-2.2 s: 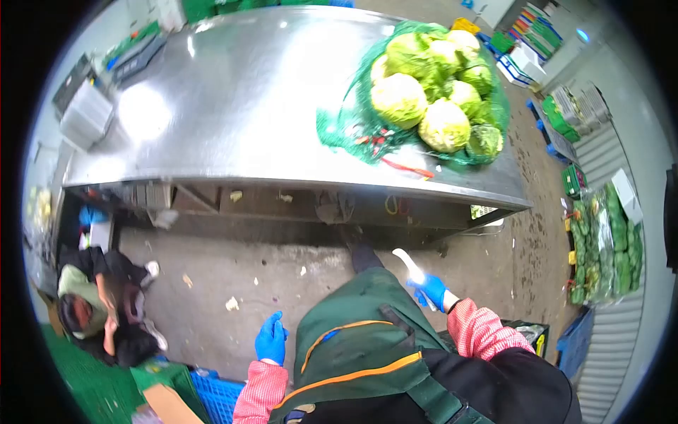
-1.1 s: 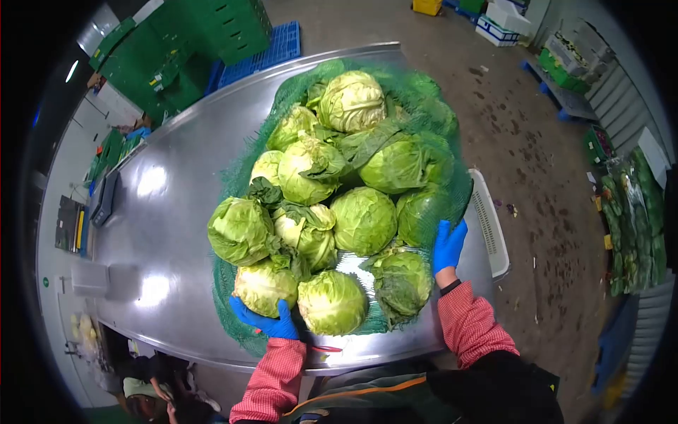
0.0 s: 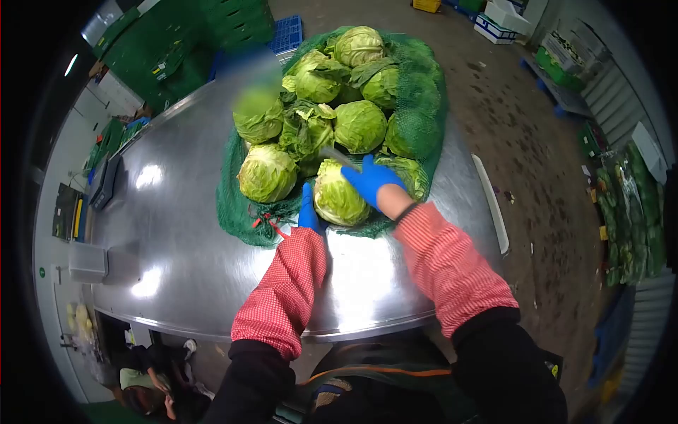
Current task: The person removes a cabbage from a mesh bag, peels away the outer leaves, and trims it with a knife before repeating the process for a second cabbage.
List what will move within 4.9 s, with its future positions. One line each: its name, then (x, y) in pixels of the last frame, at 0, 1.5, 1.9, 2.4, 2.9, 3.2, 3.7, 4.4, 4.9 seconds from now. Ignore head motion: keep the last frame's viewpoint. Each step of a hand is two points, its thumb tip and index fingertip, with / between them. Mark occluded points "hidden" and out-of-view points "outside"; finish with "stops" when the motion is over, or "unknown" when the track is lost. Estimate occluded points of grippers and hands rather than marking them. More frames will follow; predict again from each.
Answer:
curved knife: (341, 159) hidden (453, 247) (482, 218) (435, 237) (440, 203) (469, 256) (462, 216) (441, 229)
pale green cabbage: (342, 194) (433, 242) (416, 250) (422, 258) (432, 266) (427, 266) (417, 258) (401, 268) (416, 265)
pile of loose cabbage leaves: hidden hidden hidden hidden (487, 219) (487, 219) (487, 219) (441, 220) (436, 215)
left hand: (304, 185)/(325, 180) (460, 256)/(428, 213) (433, 274)/(400, 231) (437, 254)/(405, 223) (449, 269)/(423, 223) (438, 271)/(410, 225) (432, 258)/(397, 235) (414, 284)/(376, 263) (429, 276)/(410, 237)
right hand: (345, 170)/(366, 165) (472, 252)/(470, 250) (454, 250)/(446, 251) (470, 225)/(474, 220) (458, 247)/(449, 234) (454, 218)/(454, 214) (480, 275)/(478, 275) (454, 231)/(460, 223) (440, 256)/(445, 241)

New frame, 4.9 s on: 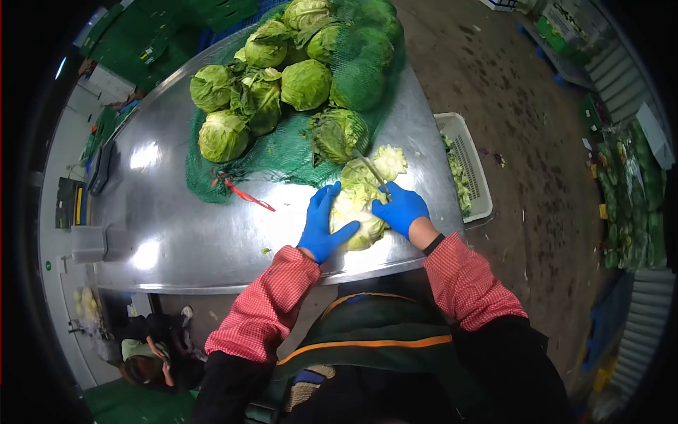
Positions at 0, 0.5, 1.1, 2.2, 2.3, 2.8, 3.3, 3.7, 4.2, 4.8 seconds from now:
curved knife: (375, 177) (383, 194) (440, 184) (398, 206) (399, 197) (398, 198) (395, 152) (400, 172) (390, 171) (378, 170)
pale green cabbage: (356, 216) (346, 221) (372, 218) (375, 201) (378, 197) (377, 196) (378, 203) (362, 213) (355, 213) (364, 230)
left hand: (356, 226)/(335, 185) (342, 231)/(324, 227) (375, 235)/(356, 190) (384, 210)/(355, 175) (388, 209)/(356, 174) (387, 202)/(355, 172) (384, 221)/(362, 176) (365, 232)/(338, 192) (350, 230)/(329, 188) (357, 259)/(357, 208)
right hand: (371, 205)/(384, 191) (369, 209)/(389, 186) (428, 202)/(429, 204) (411, 226)/(419, 226) (414, 212)/(421, 214) (412, 216)/(417, 219) (398, 181)/(410, 160) (389, 195)/(402, 185) (380, 202)/(396, 185) (377, 193)/(385, 185)

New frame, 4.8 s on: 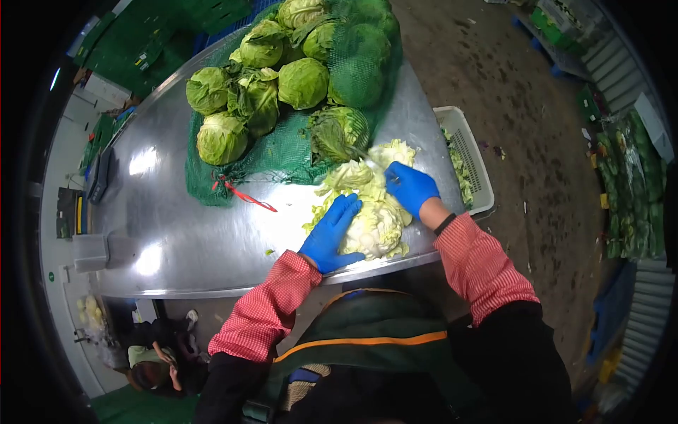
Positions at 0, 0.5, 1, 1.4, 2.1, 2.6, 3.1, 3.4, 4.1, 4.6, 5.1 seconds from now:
curved knife: (379, 166) (379, 169) (378, 175) (377, 181) (366, 166) (402, 186) (398, 185) (396, 185) (393, 184) (398, 194) (400, 196)
pale green cabbage: (368, 228) (375, 219) (367, 228) (359, 218) (370, 207) (377, 198) (384, 191) (380, 199) (369, 213) (373, 215) (381, 223)
left hand: (361, 258)/(360, 206) (387, 236)/(362, 191) (372, 249)/(354, 202) (356, 232)/(336, 190) (373, 211)/(347, 169) (387, 202)/(343, 167) (399, 203)/(360, 163) (393, 219)/(357, 173) (380, 235)/(336, 195) (386, 238)/(345, 197) (397, 244)/(361, 205)
right hand: (379, 190)/(387, 181) (383, 194)/(391, 178) (399, 194)/(403, 187) (375, 208)/(392, 187) (377, 183)/(379, 174) (409, 197)/(410, 189) (412, 180)/(413, 179) (389, 175)/(395, 164) (398, 218)/(401, 192) (391, 223)/(396, 211) (390, 223)/(393, 209)

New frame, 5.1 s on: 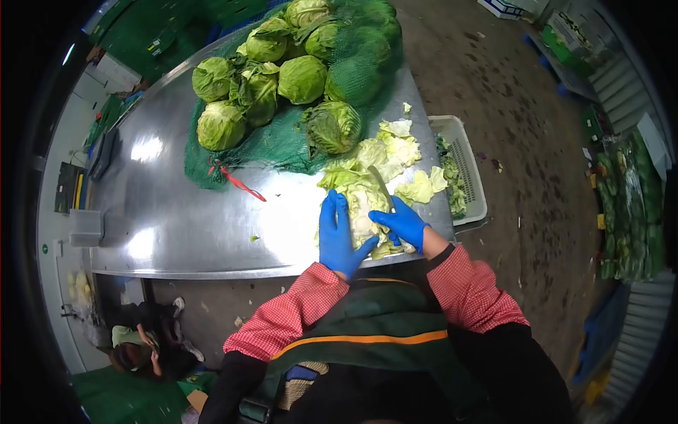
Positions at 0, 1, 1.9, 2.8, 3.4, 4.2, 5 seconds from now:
curved knife: (383, 191) (360, 186) (393, 153) (380, 148) (366, 143) (348, 195) (362, 159)
pale green cabbage: (360, 214) (338, 205) (352, 201) (332, 173) (338, 186) (345, 217) (329, 219)
left hand: (376, 236)/(341, 194) (343, 208)/(300, 184) (344, 217)/(321, 185) (291, 174)/(320, 159) (292, 176)/(335, 167) (312, 205)/(332, 198) (283, 210)/(322, 197)
right hand: (370, 216)/(376, 204) (364, 208)/(374, 200) (397, 174)/(402, 171) (354, 192)/(376, 149) (366, 174)/(370, 151) (367, 202)/(366, 183) (367, 201)/(377, 163)

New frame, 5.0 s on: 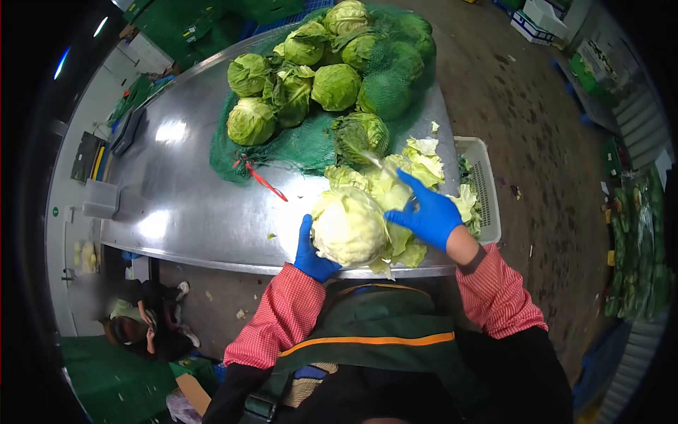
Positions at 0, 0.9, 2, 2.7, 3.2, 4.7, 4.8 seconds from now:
curved knife: (388, 173) (393, 172) (398, 173) (395, 180) (414, 181) hidden hidden
pale green cabbage: (349, 227) (370, 210) (378, 218) (373, 214) (381, 201) (337, 198) (335, 197)
left hand: (305, 212)/(344, 205) (374, 232)/(343, 189) (380, 246)/(353, 196) (389, 237)/(354, 192) (390, 215)/(362, 175) (314, 194)/(310, 182) (310, 193)/(311, 183)
right hand: (388, 214)/(401, 179) (399, 193)/(400, 189) (403, 195)/(408, 189) (384, 203)/(406, 187) (398, 208)/(410, 192) (345, 211)/(370, 171) (348, 213)/(372, 175)

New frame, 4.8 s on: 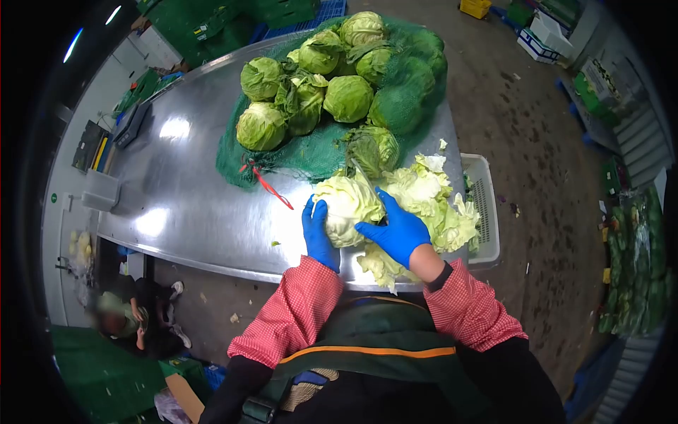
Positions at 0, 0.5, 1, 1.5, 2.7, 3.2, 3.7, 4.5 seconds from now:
curved knife: hidden hidden hidden (421, 180) (393, 190) (378, 210) (337, 191) (264, 166)
pale green cabbage: (346, 210) (336, 218) (348, 220) (356, 225) (353, 241) (323, 223) (278, 228) (224, 225)
left hand: (321, 204)/(322, 193) (308, 206)/(341, 195) (319, 210)/(344, 202) (318, 215)/(350, 205) (374, 243)/(376, 214) (321, 216)/(350, 210) (277, 218)/(302, 203) (219, 221)/(249, 205)
right hand: (359, 226)/(384, 190) (352, 239)/(374, 191) (373, 236)/(382, 202) (410, 210)/(421, 198) (381, 222)/(376, 202) (362, 237)/(367, 185) (331, 210)/(336, 205) (265, 195)/(271, 192)

